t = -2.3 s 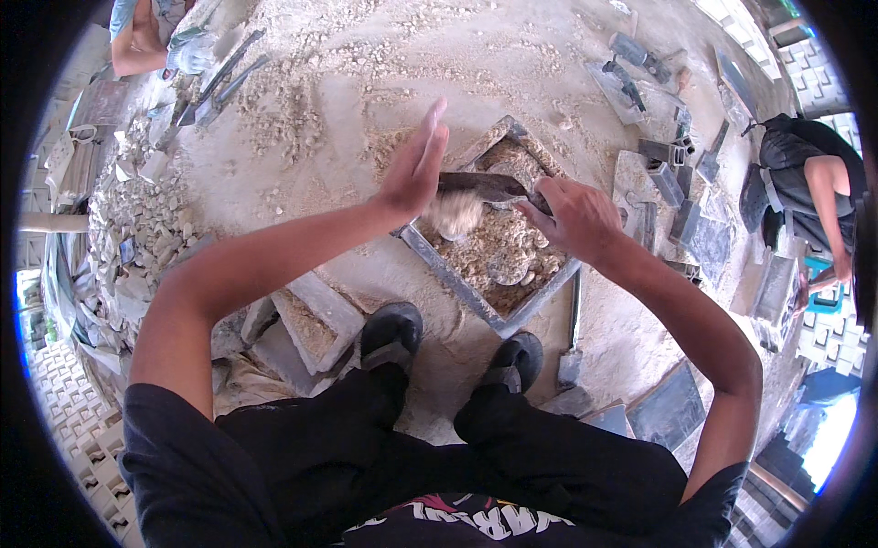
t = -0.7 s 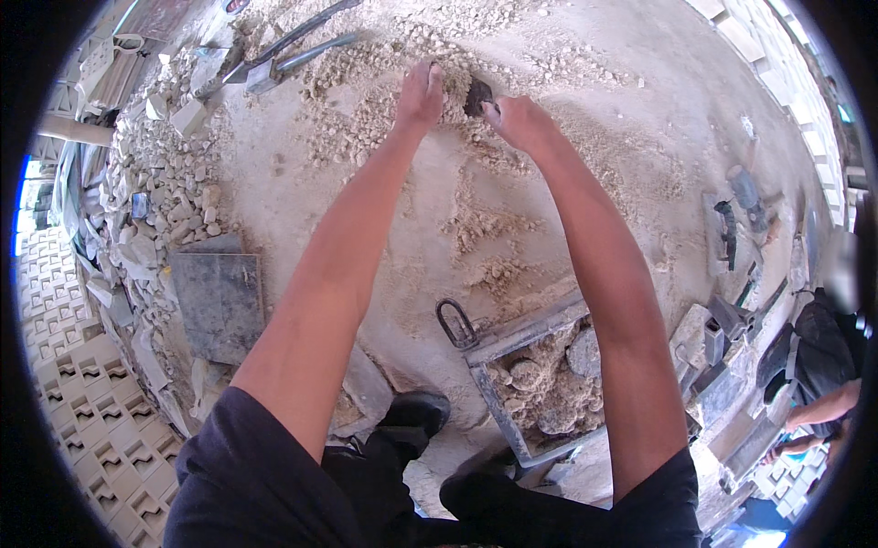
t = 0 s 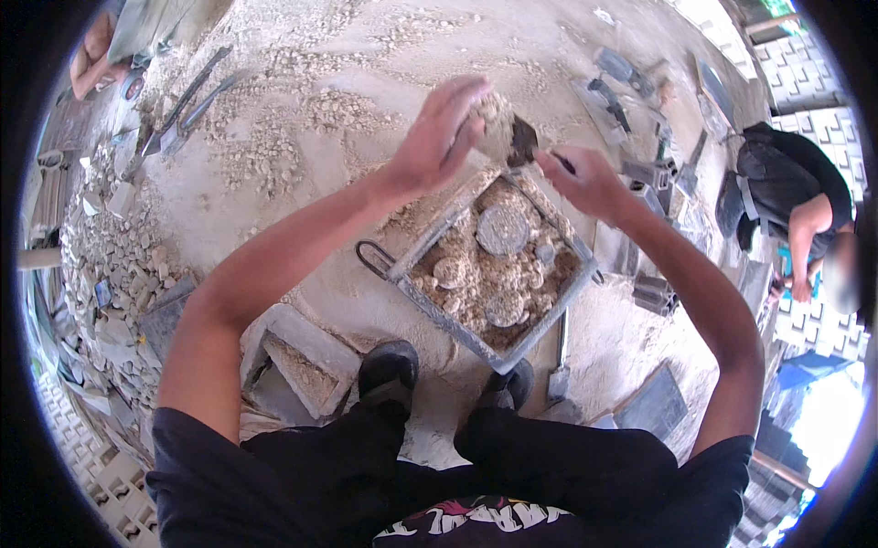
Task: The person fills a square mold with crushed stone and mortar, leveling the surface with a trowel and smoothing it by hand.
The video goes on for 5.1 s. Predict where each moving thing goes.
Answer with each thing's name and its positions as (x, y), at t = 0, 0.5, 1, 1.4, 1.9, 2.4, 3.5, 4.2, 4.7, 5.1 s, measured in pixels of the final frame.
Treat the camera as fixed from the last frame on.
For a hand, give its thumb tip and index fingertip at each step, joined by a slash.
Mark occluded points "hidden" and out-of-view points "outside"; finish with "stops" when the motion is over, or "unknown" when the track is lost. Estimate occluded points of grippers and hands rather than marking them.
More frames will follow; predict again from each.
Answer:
dark flat-bladed trowel: (521, 141) (591, 245) (566, 164) (460, 131) (336, 116) (413, 94) (569, 201) (572, 226) (562, 233) (570, 219)
left hand: (484, 121)/(487, 84) (548, 281)/(580, 255) (410, 157)/(411, 127) (302, 134)/(277, 119) (319, 108)/(309, 90) (398, 96)/(395, 62) (531, 305)/(547, 250) (524, 347)/(550, 306) (456, 355)/(499, 328) (454, 273)/(503, 260)
right hand: (539, 161)/(559, 176) (607, 271)/(620, 264) (586, 187)/(599, 194) (483, 131)/(502, 135) (341, 116)/(363, 121) (427, 102)/(455, 118) (587, 242)/(594, 240) (589, 262)/(599, 263) (579, 268)/(593, 261) (585, 259)/(594, 259)

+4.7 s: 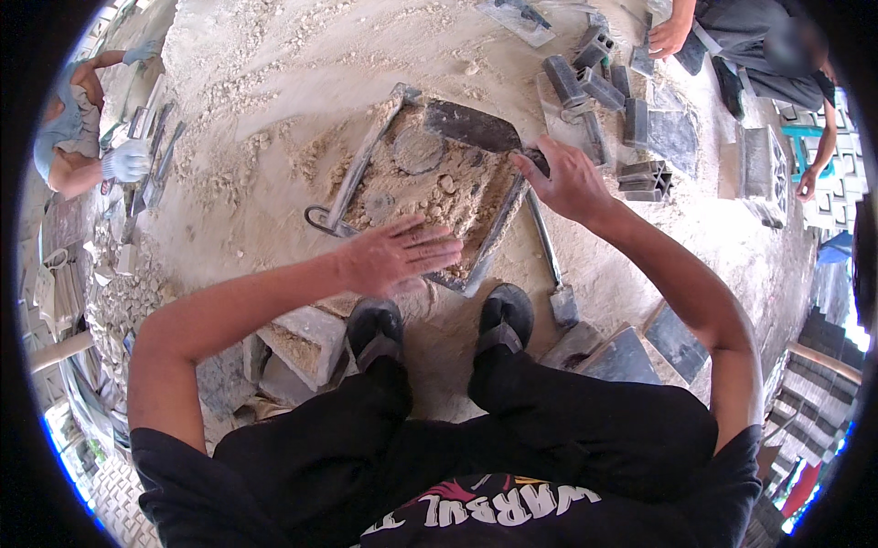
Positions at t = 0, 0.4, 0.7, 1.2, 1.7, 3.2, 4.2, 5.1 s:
dark flat-bladed trowel: (488, 133) (489, 116) (489, 120) (492, 118) (489, 124) (485, 94) (482, 111) (497, 102)
left hand: (424, 291)/(457, 251) (392, 207)/(429, 177) (413, 163)/(425, 144) (440, 169)/(438, 160) (448, 200)/(451, 180) (424, 129)/(416, 85) (432, 196)/(436, 143) (470, 208)/(486, 170)
right hand: (518, 161)/(537, 152) (519, 149)/(537, 150) (519, 151)/(537, 152) (520, 151)/(537, 148) (519, 154)/(538, 154) (511, 130)/(532, 129) (512, 150)/(528, 141) (521, 145)/(537, 136)

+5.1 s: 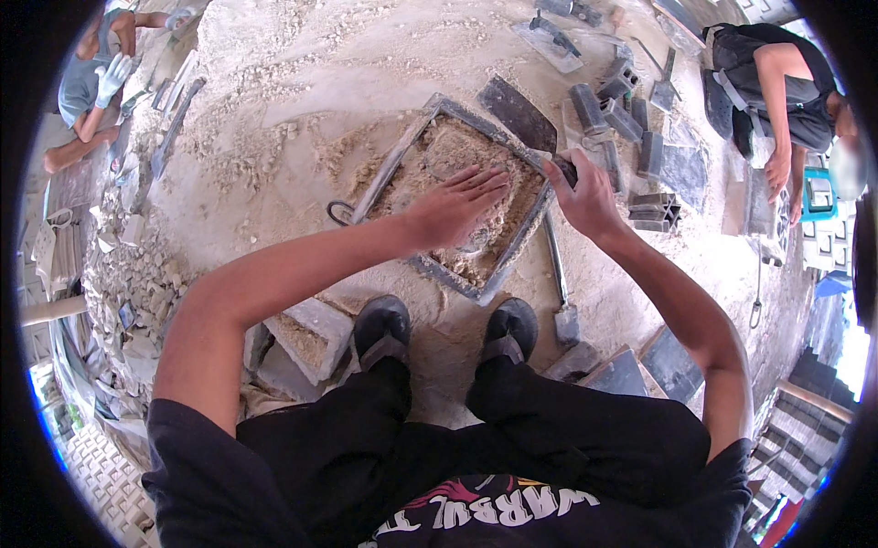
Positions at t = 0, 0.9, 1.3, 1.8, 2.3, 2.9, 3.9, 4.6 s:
dark flat-bladed trowel: (528, 123) (503, 140) (501, 129) (513, 133) (518, 122) (525, 110) (529, 95) (426, 48)
left hand: (490, 221)/(510, 187) (436, 262)/(431, 204) (485, 227)/(486, 170) (499, 280)/(513, 230) (467, 280)/(508, 251) (468, 175)/(478, 126) (381, 111)/(362, 80) (307, 99)/(281, 104)
right hand: (546, 166)/(561, 160) (531, 180)/(545, 168) (528, 171)/(541, 163) (536, 174)/(549, 168) (536, 166)/(549, 167) (540, 157)/(553, 160) (548, 120)/(564, 130) (434, 68)/(447, 68)

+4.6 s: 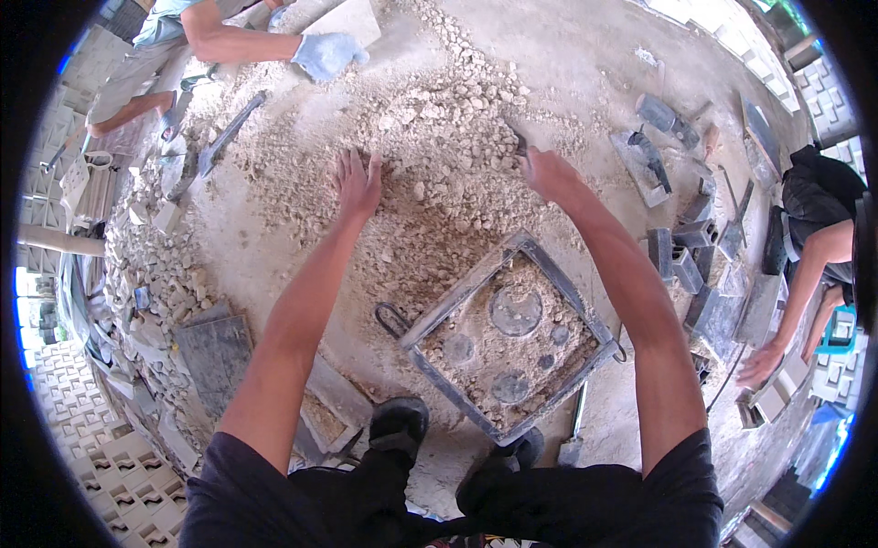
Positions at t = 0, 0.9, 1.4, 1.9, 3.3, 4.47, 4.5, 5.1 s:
dark flat-bladed trowel: (517, 134) (507, 161) (534, 200) (561, 275) (608, 281) (628, 269) (627, 267) (619, 268)
left hand: (377, 158)/(348, 149) (434, 140)/(424, 145) (459, 152)/(462, 160) (526, 229)/(529, 213) (562, 299)/(565, 244) (563, 357)/(578, 303) (566, 363)/(582, 310) (565, 374)/(589, 331)
right hand: (520, 162)/(532, 162) (512, 174)/(530, 177) (555, 223)/(581, 225) (565, 321)/(587, 307) (593, 332)/(605, 324) (613, 318)/(622, 313) (612, 317)/(621, 312) (605, 320)/(618, 313)

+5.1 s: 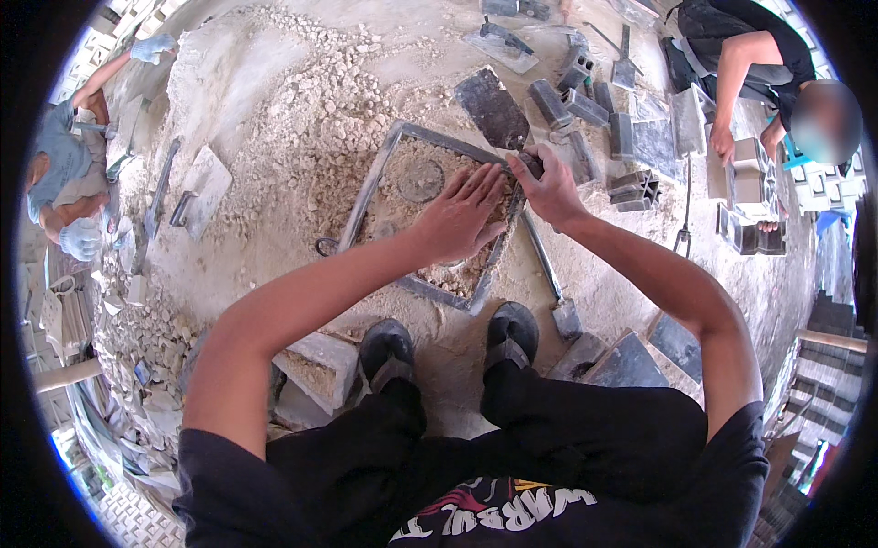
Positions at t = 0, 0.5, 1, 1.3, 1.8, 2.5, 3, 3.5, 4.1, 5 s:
dark flat-bladed trowel: (499, 116) (498, 119) (475, 116) (470, 120) (477, 122) (480, 121) (496, 119) (460, 100) (387, 127) (411, 138)
left hand: (502, 226)/(501, 178) (476, 287)/(489, 238) (421, 194)/(414, 145) (440, 199)/(429, 150) (495, 276)/(499, 220) (483, 219)/(491, 208) (476, 199)/(489, 156) (383, 159)/(372, 119) (325, 134)/(313, 131) (328, 145)/(366, 147)
right hand: (509, 161)/(526, 158) (510, 164)/(526, 162) (493, 159)/(510, 162) (488, 158)/(508, 159) (496, 161)/(512, 162) (499, 163)/(514, 157) (512, 157)/(528, 161) (491, 129)/(504, 126) (392, 130)/(405, 128) (428, 150)/(457, 141)

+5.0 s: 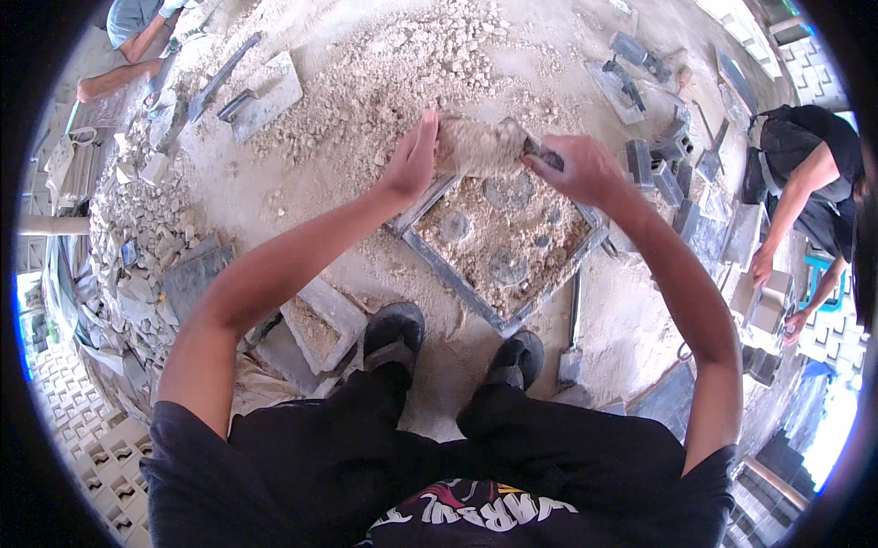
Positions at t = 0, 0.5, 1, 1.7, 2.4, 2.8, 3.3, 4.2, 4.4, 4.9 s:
dark flat-bladed trowel: (513, 141) (576, 149) (608, 177) (627, 171) (613, 184) (612, 177) (604, 183) (543, 91) (527, 100) (525, 80)
left hand: (432, 110)/(463, 128) (496, 227)/(487, 169) (578, 261)/(595, 213) (510, 253)/(511, 189) (555, 300)/(581, 255) (566, 263)/(590, 217) (510, 326)/(544, 287) (514, 155)/(514, 109) (541, 178)/(548, 141) (509, 98)/(512, 80)
right hand: (527, 162)/(553, 164) (602, 176)/(621, 179) (626, 200)/(643, 204) (639, 197)/(653, 207) (626, 206)/(640, 211) (625, 201)/(639, 212) (618, 206)/(634, 212) (557, 115)/(572, 126) (543, 122)/(555, 127) (549, 109)/(557, 111)

